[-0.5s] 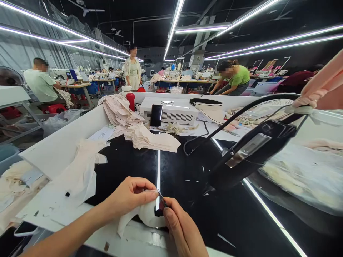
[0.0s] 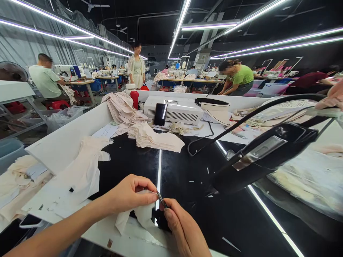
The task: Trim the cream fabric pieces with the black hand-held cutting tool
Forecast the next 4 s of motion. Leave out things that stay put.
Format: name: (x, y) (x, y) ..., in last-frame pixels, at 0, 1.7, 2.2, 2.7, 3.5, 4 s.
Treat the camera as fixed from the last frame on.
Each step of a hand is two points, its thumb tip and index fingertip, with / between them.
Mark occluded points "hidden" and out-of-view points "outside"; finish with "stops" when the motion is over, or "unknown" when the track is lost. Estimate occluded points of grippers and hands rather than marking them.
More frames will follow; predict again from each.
cream fabric piece: (138, 213) (148, 213) (162, 211) (169, 209) (156, 156) (160, 136)
teal thread snips: (162, 202) hidden (240, 219) (240, 219) hidden hidden
left hand: (159, 199)/(158, 202) (164, 186)/(157, 193) (166, 181)/(164, 190) (168, 202)/(165, 205) (152, 133)/(145, 142) (150, 123)/(147, 123)

